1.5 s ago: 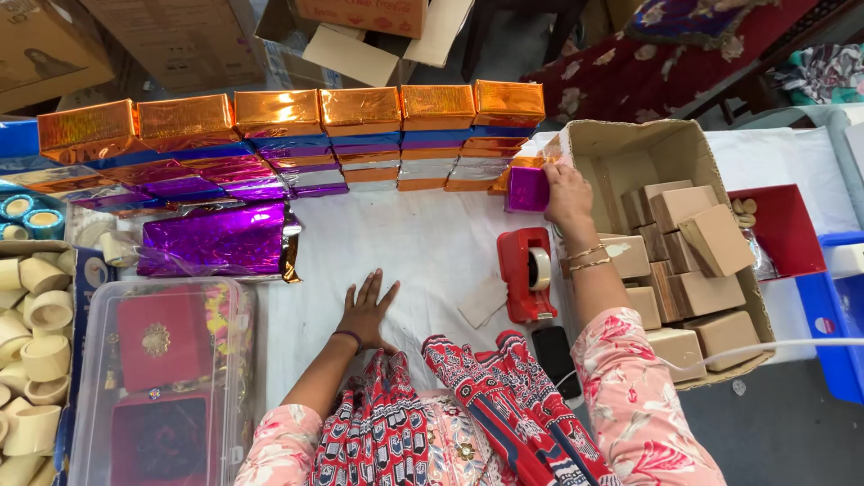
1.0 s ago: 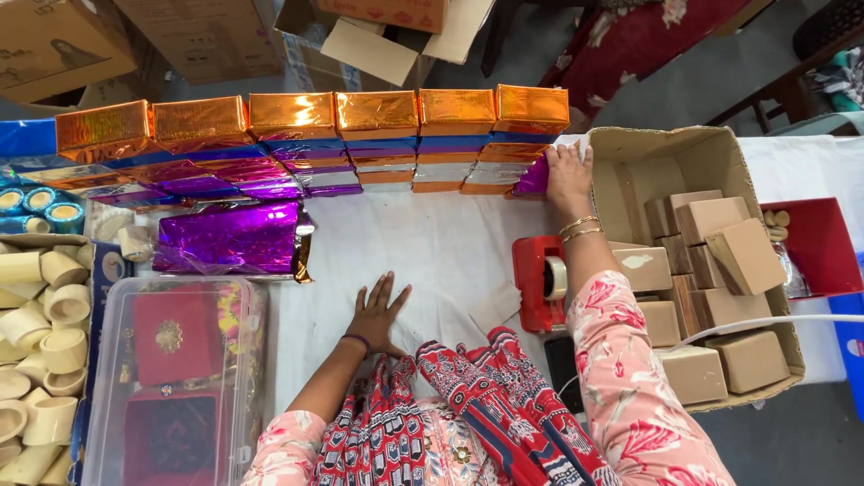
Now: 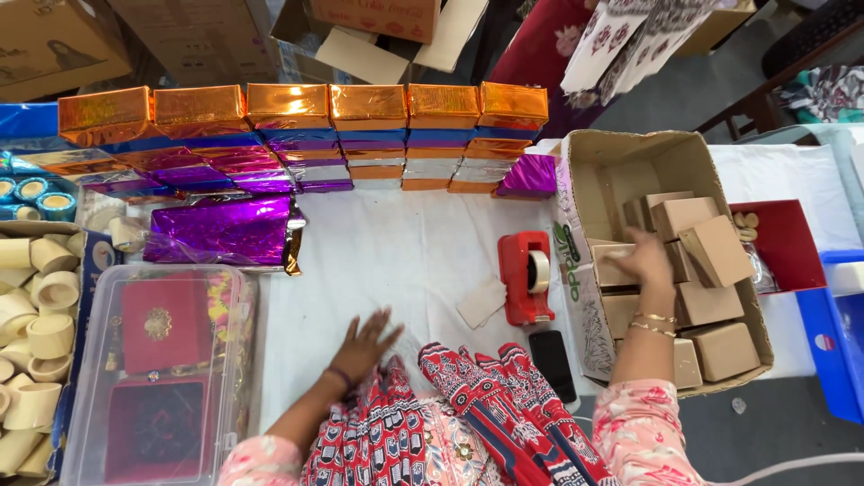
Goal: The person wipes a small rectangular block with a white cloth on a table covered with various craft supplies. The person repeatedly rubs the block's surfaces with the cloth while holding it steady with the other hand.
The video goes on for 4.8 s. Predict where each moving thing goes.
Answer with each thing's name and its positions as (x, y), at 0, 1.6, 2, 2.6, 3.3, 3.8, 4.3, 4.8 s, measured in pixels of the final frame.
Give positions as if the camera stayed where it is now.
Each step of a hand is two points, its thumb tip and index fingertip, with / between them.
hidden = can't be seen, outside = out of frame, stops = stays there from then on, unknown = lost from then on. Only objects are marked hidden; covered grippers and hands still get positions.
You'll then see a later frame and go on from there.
small rectangular wooden block: (614, 265) (391, 365) (391, 365) (406, 314) (400, 324) (401, 335) (397, 299) (384, 317)
small white cloth: (481, 301) (481, 301) (476, 296) (411, 299) (427, 330) (429, 299) (373, 303) (409, 296)
right hand: (602, 260)/(629, 228) (465, 321)/(479, 291) (470, 308)/(471, 299) (410, 320)/(400, 311) (435, 356)/(423, 347) (439, 314)/(436, 293) (380, 335)/(365, 310) (387, 337)/(384, 303)

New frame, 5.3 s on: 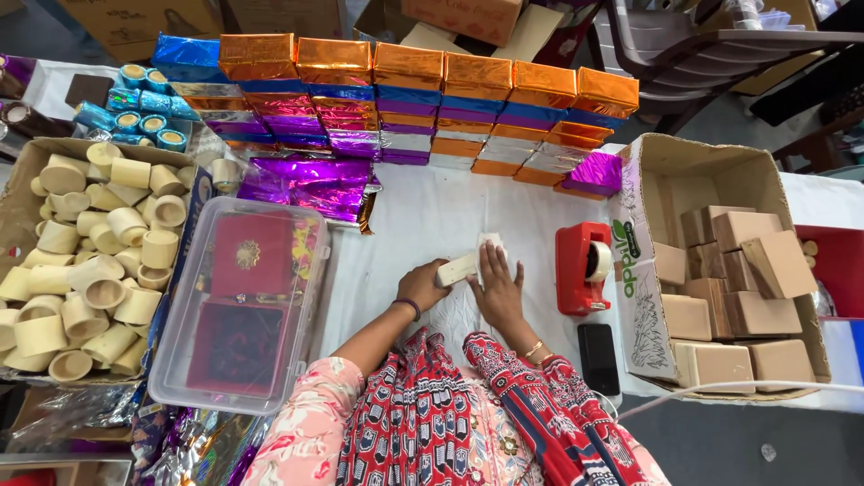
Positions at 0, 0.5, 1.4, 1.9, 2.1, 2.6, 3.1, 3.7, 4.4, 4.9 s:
small white cloth: (491, 246) (487, 248) (471, 259) (454, 270) (485, 253) (457, 264) (454, 270) (488, 257) (457, 265) (479, 266)
right hand: (468, 278)/(482, 247) (461, 281)/(479, 249) (444, 290)/(465, 252) (450, 300)/(450, 271) (477, 281)/(478, 254) (455, 287)/(460, 258) (449, 301)/(452, 272) (473, 287)/(476, 259) (446, 297)/(449, 268) (458, 303)/(462, 270)

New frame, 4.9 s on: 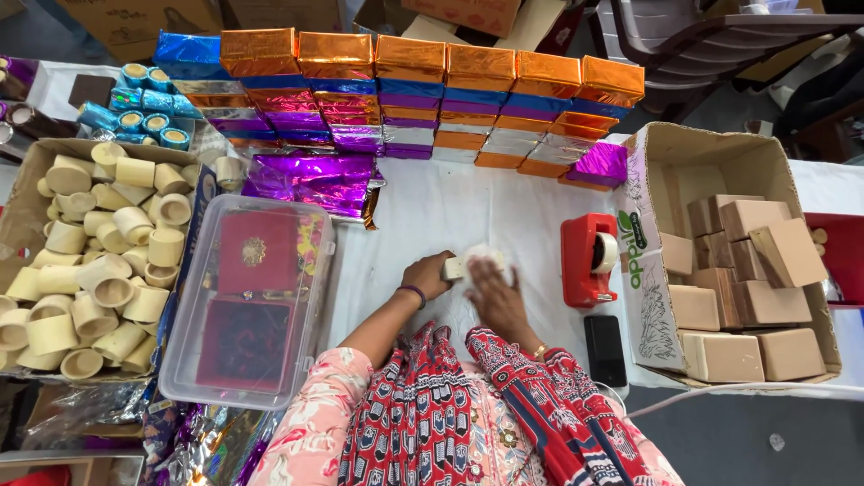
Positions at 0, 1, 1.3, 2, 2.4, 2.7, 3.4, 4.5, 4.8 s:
small white cloth: (483, 259) (490, 250) (489, 257) (459, 259) (461, 260) (497, 251) (479, 263) (470, 257) (494, 250)
right hand: (462, 296)/(466, 263) (467, 278)/(480, 247) (467, 293)/(471, 261) (445, 289)/(452, 259) (450, 287)/(457, 256) (479, 278)/(487, 250) (463, 299)/(462, 273) (459, 284)/(465, 255) (479, 282)/(482, 254)

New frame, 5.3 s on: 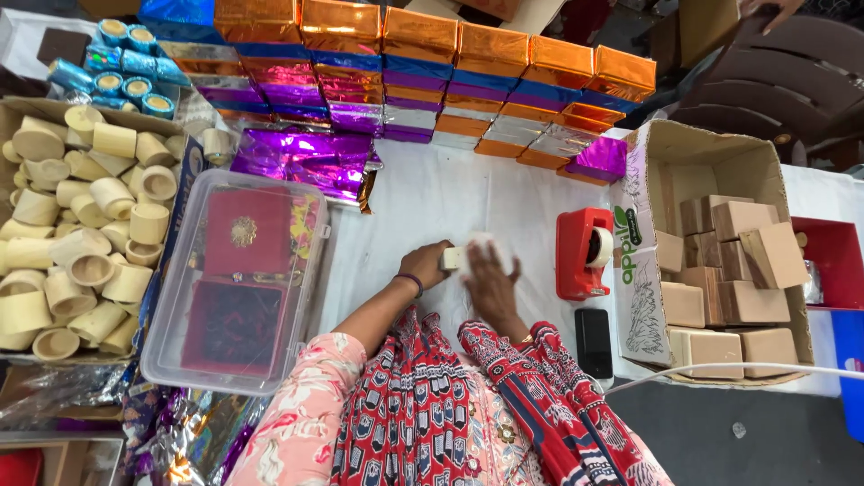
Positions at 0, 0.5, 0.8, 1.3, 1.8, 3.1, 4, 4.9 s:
small white cloth: (482, 246) (456, 249) (481, 243) (469, 247) (458, 252) (465, 250) (460, 253) (458, 254)
right hand: (467, 270)/(473, 242) (447, 277)/(453, 247) (457, 272)/(470, 241) (455, 274)/(465, 243) (440, 286)/(452, 250) (452, 282)/(462, 250) (444, 295)/(453, 257) (446, 291)/(448, 260)

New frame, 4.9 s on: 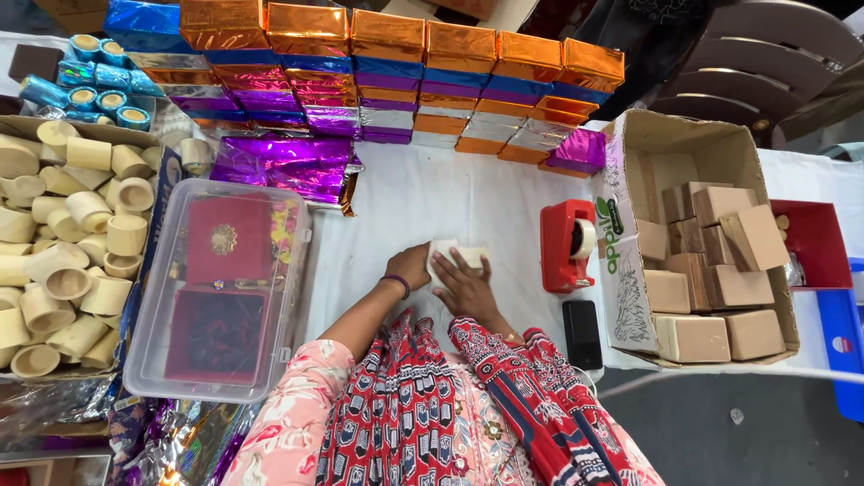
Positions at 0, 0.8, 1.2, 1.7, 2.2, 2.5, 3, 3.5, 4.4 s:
small rectangular wooden block: (462, 257) (456, 258) (456, 256) (447, 247) (446, 243) stops
small white cloth: (443, 252) (450, 248) (451, 245) (477, 233) (476, 229) (466, 239) (475, 228) (465, 228) (465, 229)
left hand: (429, 272)/(434, 249) (432, 271)/(433, 250) (432, 270)/(434, 249) (437, 268)/(434, 243) (438, 263)/(432, 238) (434, 262)/(431, 235) stops
right hand: (432, 290)/(433, 259) (440, 277)/(445, 248) (438, 275)/(445, 245) (467, 262)/(463, 238) (460, 256)/(461, 238) (452, 274)/(449, 247) (456, 257)/(459, 229) (444, 258)/(453, 229) (448, 250)/(458, 224)

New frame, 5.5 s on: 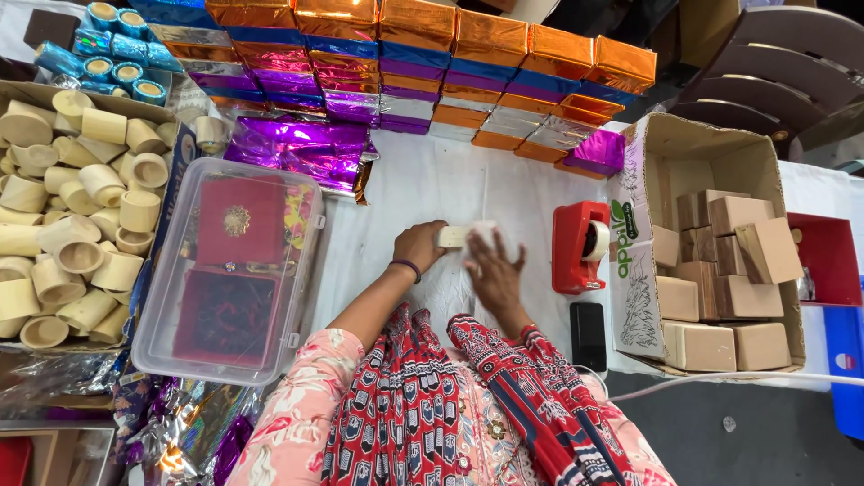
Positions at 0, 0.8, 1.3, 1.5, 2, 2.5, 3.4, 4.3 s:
small white cloth: (482, 234) (463, 232) (483, 232) (489, 226) (480, 229) (461, 236) stops
right hand: (461, 264)/(466, 236) (450, 263)/(452, 235) (462, 264)/(465, 237) (462, 256)/(478, 225) (452, 258)/(469, 226) (442, 269)/(457, 235) (442, 264)/(452, 233) (444, 272)/(449, 245)

